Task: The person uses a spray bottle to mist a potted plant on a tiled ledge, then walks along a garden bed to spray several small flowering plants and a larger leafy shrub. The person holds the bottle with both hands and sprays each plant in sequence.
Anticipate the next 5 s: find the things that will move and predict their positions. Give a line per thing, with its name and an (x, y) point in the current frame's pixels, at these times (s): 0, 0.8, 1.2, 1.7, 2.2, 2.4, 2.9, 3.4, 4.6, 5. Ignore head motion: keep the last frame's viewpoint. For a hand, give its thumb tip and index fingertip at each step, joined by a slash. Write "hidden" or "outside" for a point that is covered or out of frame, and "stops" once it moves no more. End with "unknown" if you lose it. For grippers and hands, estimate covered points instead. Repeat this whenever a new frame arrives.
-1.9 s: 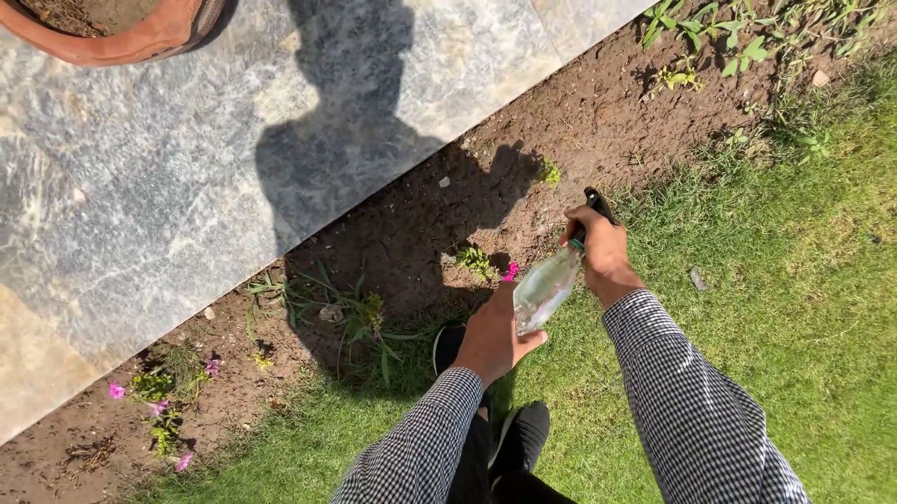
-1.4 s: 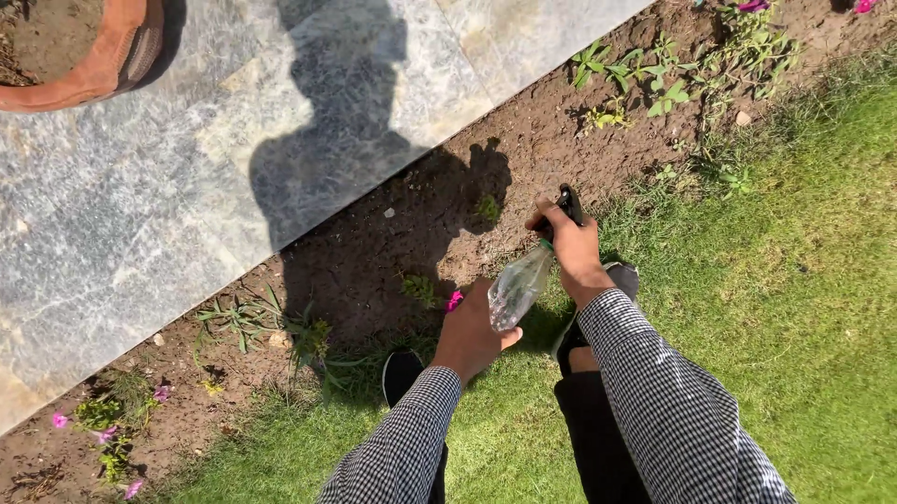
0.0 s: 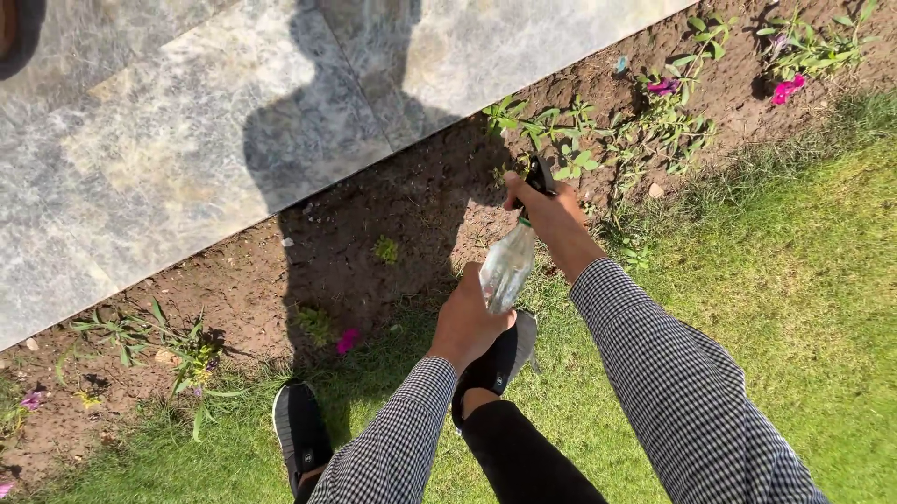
clear spray bottle with black trigger: (514, 248) (561, 274) (579, 286) (554, 289) (480, 469) outside outside outside outside outside
left hand: (508, 314)/(482, 271) (534, 339)/(521, 293) (545, 343)/(530, 295) (531, 345)/(519, 285) outside/(488, 479) outside unknown
right hand: (508, 178)/(512, 210) (572, 199)/(566, 224) (593, 218)/(593, 243) (544, 298)/(563, 247) (453, 444)/(473, 405) outside outside outside unknown

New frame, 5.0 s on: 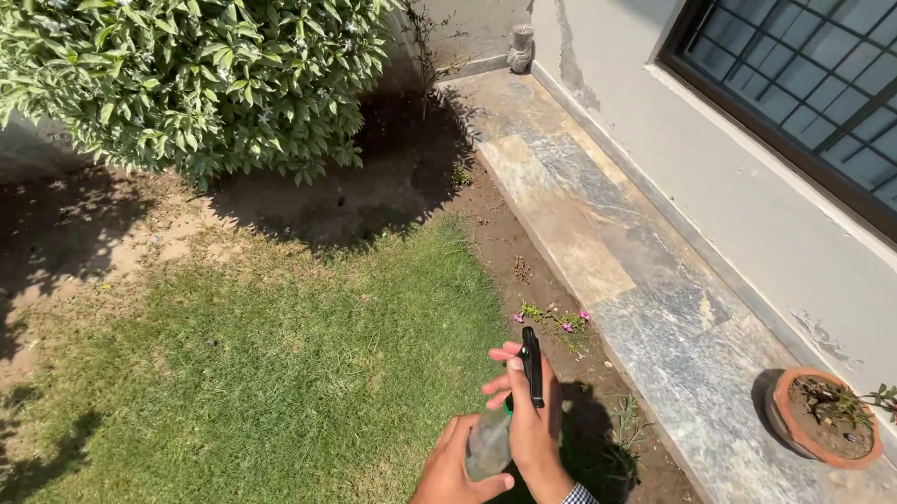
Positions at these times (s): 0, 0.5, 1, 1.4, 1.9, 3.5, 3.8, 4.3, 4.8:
clear spray bottle with black trigger: (499, 420) (473, 313) (376, 241) (287, 214) (186, 193) outside outside outside outside
left hand: (507, 483)/(487, 421) (468, 357)/(458, 338) (400, 287)/(379, 275) (315, 265)/(298, 252) (222, 243)/(204, 228) outside outside outside outside
right hand: (514, 365)/(508, 346) (454, 241)/(444, 240) (340, 176)/(334, 188) (244, 141)/(238, 156) (132, 132)/(132, 145) outside outside outside outside

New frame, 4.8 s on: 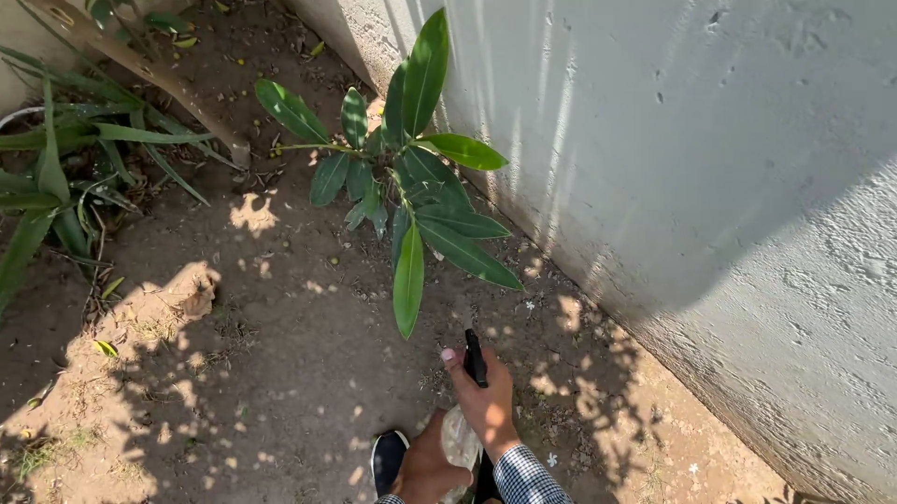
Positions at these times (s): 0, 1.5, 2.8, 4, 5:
clear spray bottle with black trigger: (462, 420) (495, 404) (440, 416) (395, 419) (406, 368)
left hand: (463, 479)/(458, 419) (493, 465)/(473, 402) (450, 472)/(436, 415) (398, 473)/(389, 417) (406, 405)/(392, 346)
right hand: (451, 355)/(456, 366) (490, 346)/(489, 352) (411, 368)/(423, 364) (379, 396)/(389, 400) (416, 447)/(411, 392)

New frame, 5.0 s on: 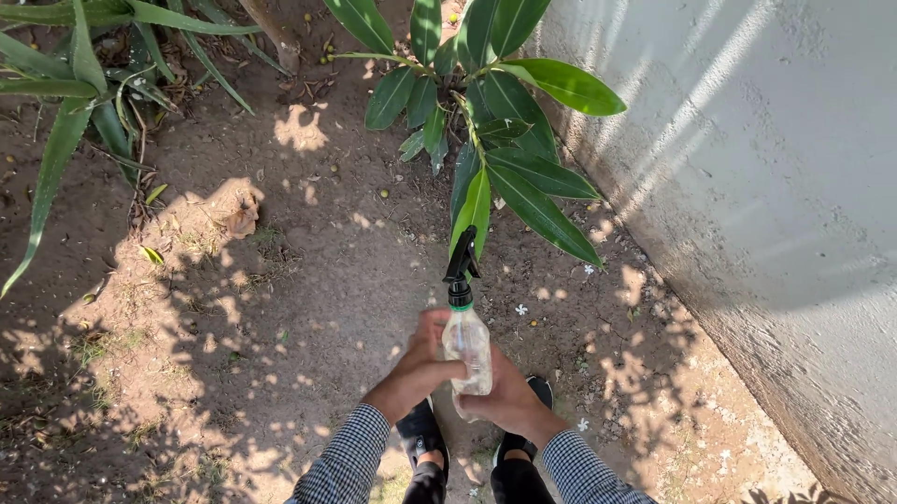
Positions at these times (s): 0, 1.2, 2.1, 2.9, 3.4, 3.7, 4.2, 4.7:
clear spray bottle with black trigger: (465, 330) (450, 374) (465, 376) (494, 362) (521, 344) (539, 344) (517, 289) (493, 257)
left hand: (468, 376)/(453, 305) (467, 300)/(465, 320) (484, 298)/(483, 310) (506, 285)/(500, 302) (531, 264)/(526, 288) (556, 257)/(546, 281) (535, 201)/(525, 228) (520, 164)/(511, 182)
right hand: (468, 411)/(465, 352) (442, 447)/(446, 375) (451, 448)/(449, 383) (492, 429)/(482, 364) (519, 414)/(501, 350) (535, 408)/(514, 352) (512, 362)/(503, 296) (479, 329)/(481, 270)

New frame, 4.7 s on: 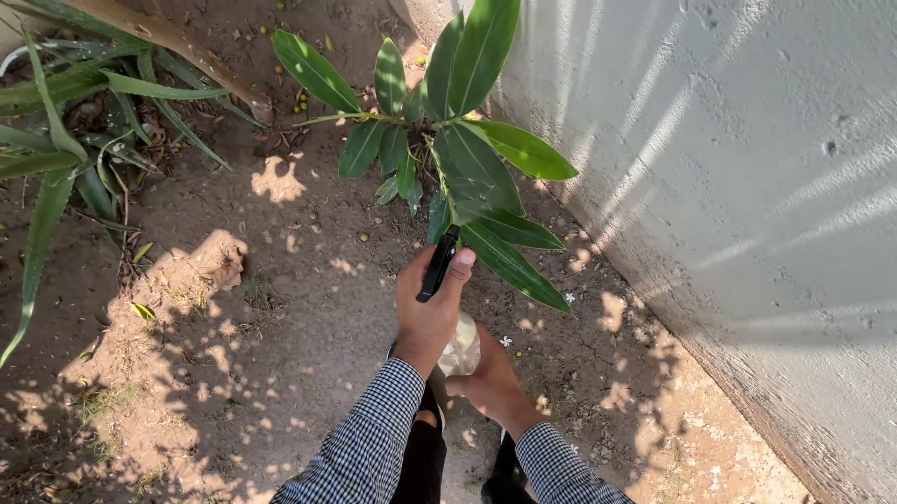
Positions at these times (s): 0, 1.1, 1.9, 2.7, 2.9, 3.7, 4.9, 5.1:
clear spray bottle with black trigger: (457, 329) (403, 327) (369, 325) (361, 327) (357, 327) (319, 286) (301, 278) (315, 284)
left hand: (469, 256)/(465, 267) (402, 251)/(398, 273) (357, 249)/(357, 267) (342, 257)/(345, 283) (336, 259)/(341, 275) (296, 203)/(305, 226) (284, 193)/(285, 221) (299, 202)/(302, 229)
right hand: (451, 392)/(453, 329) (409, 395)/(409, 338) (387, 390)/(389, 329) (385, 388)/(376, 334) (383, 387)/(377, 335) (341, 347)/(339, 295) (324, 342)/(320, 289) (334, 346)/(327, 295)

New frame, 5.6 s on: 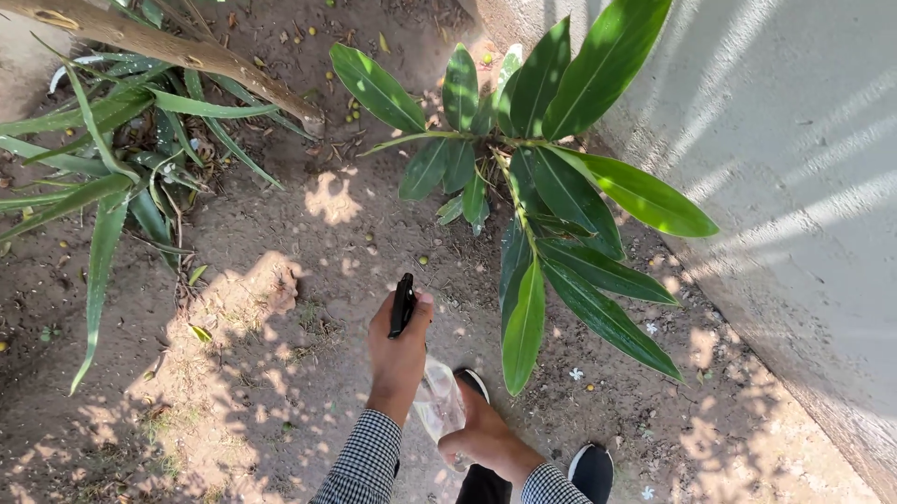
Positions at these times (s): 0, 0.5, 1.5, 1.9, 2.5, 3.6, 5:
clear spray bottle with black trigger: (432, 381) (489, 426) (557, 501) (577, 503) outside (522, 469) (458, 412)
left hand: (426, 300)/(427, 308) (484, 346)/(486, 367) (532, 426)/(534, 435) (545, 425)/(550, 434) (590, 441)/(598, 458) (496, 405)/(510, 425) (457, 353)/(456, 349)
right hand: (452, 455)/(436, 379) (502, 495)/(481, 418) outside/(549, 487) outside/(553, 490) outside/(584, 491) outside/(525, 462) (453, 468)/(466, 414)

